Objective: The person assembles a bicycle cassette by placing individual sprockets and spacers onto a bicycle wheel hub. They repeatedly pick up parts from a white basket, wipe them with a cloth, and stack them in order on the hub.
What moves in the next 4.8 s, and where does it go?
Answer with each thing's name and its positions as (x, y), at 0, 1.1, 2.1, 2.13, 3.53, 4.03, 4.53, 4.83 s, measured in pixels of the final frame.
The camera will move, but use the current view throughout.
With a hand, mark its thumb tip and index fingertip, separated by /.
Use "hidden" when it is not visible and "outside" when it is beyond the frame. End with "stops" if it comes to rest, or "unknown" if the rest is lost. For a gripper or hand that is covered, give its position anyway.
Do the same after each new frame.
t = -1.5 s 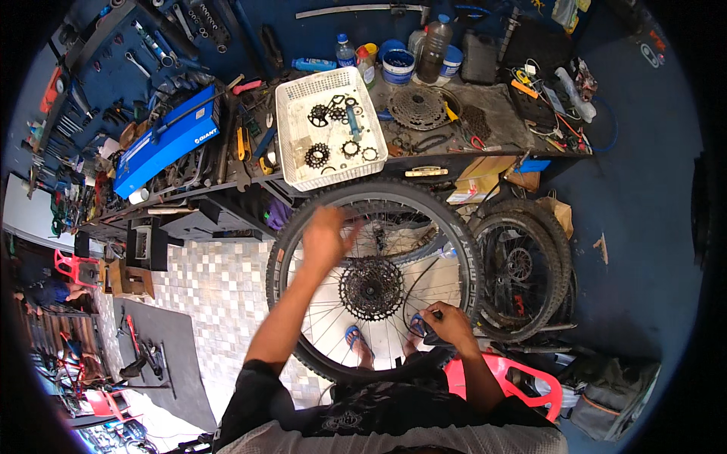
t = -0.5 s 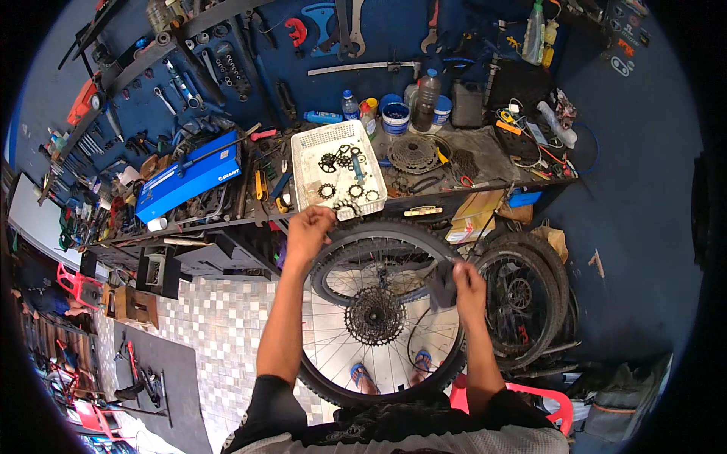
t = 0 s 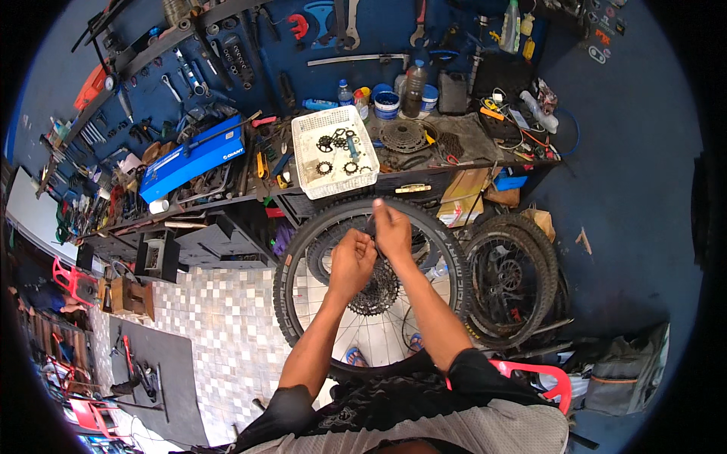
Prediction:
dark grey cloth: (373, 227) (399, 224) (364, 242) (367, 241) (403, 233) (409, 274) (391, 295) (391, 296)
larger black sprocket: hidden (365, 250) (350, 252) (350, 250) (343, 251) (354, 253) (351, 259) (351, 260)
left hand: (370, 245)/(369, 246) (358, 253)/(356, 258) (359, 265)/(356, 264) (359, 265)/(355, 265) (335, 261)/(337, 268) (343, 262)/(346, 266) (332, 260)/(338, 248) (329, 259)/(338, 247)
right hand: (380, 200)/(378, 215) (422, 189)/(406, 202) (360, 229)/(368, 229) (362, 225)/(368, 226) (404, 207)/(407, 214) (399, 242)/(394, 234) (375, 265)/(373, 261) (374, 268)/(371, 259)

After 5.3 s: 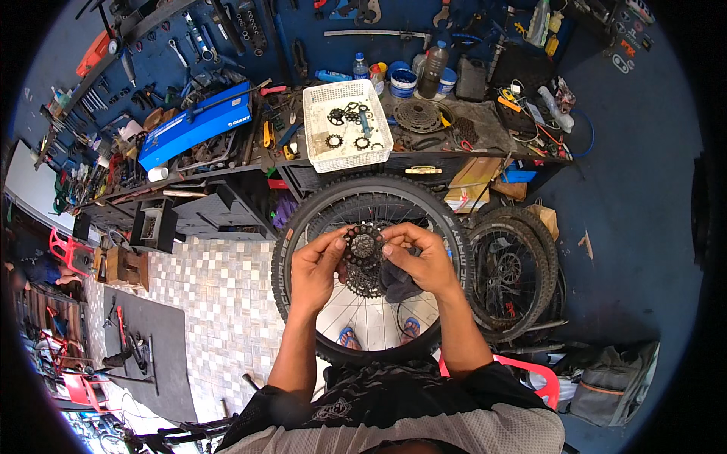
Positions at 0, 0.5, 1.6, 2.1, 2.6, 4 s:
larger black sprocket: (362, 245) (361, 243) (369, 258) (371, 270) stops
left hand: (342, 240)/(350, 229) (339, 244)/(343, 238) (361, 273)/(354, 248) (366, 287)/(361, 264) (370, 286)/(360, 264) (374, 283)/(366, 260)
right hand: (385, 250)/(383, 239) (380, 250)/(381, 244) (383, 263)/(383, 247) (383, 283)/(382, 262) (384, 280)/(381, 260) (391, 283)/(393, 261)

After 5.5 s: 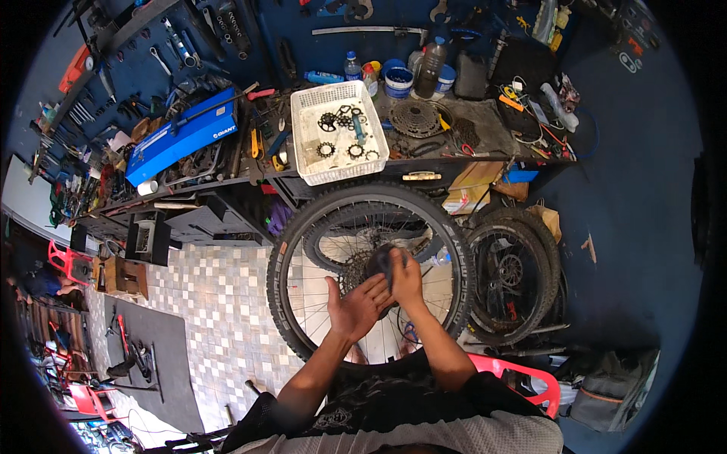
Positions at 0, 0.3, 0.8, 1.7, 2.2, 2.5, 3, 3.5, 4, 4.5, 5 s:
dark grey cloth: (384, 261) (380, 264) (442, 272) (424, 213) (387, 232) (370, 282) (369, 281) (359, 281) (374, 268) (353, 285) (357, 275)
smaller black sprocket: (325, 150) (325, 150) (326, 149) (353, 203) (360, 276) hidden hidden hidden (323, 273) (333, 275) (342, 277)
left hand: (324, 278)/(387, 276) (324, 260)/(367, 241) (327, 158)/(322, 150) (348, 206)/(346, 202) (354, 272)/(351, 273) (352, 271)/(355, 266) (343, 273)/(342, 269) (324, 266)/(344, 269) (307, 264)/(311, 263) (341, 276)/(339, 270) (356, 274)/(358, 272)
right hand: (393, 247)/(388, 251) (389, 254)/(396, 243) (448, 263)/(452, 260) (436, 214)/(428, 200) (419, 198)/(392, 222) (360, 274)/(367, 256) (364, 271)/(376, 258) (347, 279)/(365, 257) (407, 241)/(394, 243) (347, 257)/(358, 258) (349, 266)/(363, 246)

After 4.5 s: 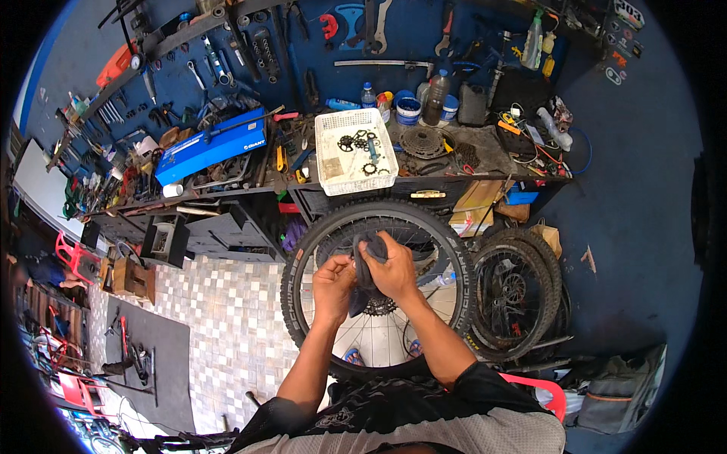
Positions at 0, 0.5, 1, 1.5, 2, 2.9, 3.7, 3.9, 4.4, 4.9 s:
dark grey cloth: (366, 270) (369, 266) (400, 261) (395, 257) (383, 274) (413, 296) (395, 300) (396, 263) (376, 267) (374, 260)
smaller black sprocket: (348, 266) (356, 269) (363, 272) (365, 275) (368, 271) (360, 266) (359, 269) (366, 275) (364, 265) hidden
left hand: (355, 263)/(354, 259) (368, 266)/(370, 264) (356, 274)/(353, 276) (359, 277)/(354, 280) (360, 272)/(358, 274) (353, 267)/(352, 270) (344, 262)/(349, 259) (356, 268)/(361, 264) (362, 271)/(363, 272) (368, 282)/(369, 269)
right hand: (362, 244)/(370, 247) (362, 255)/(375, 244) (407, 228)/(394, 247) (411, 215)/(407, 226) (401, 225)/(401, 235) (401, 279)/(400, 273) (394, 261)/(386, 256) (427, 235)/(406, 231) (371, 252)/(374, 246) (355, 268)/(357, 248)

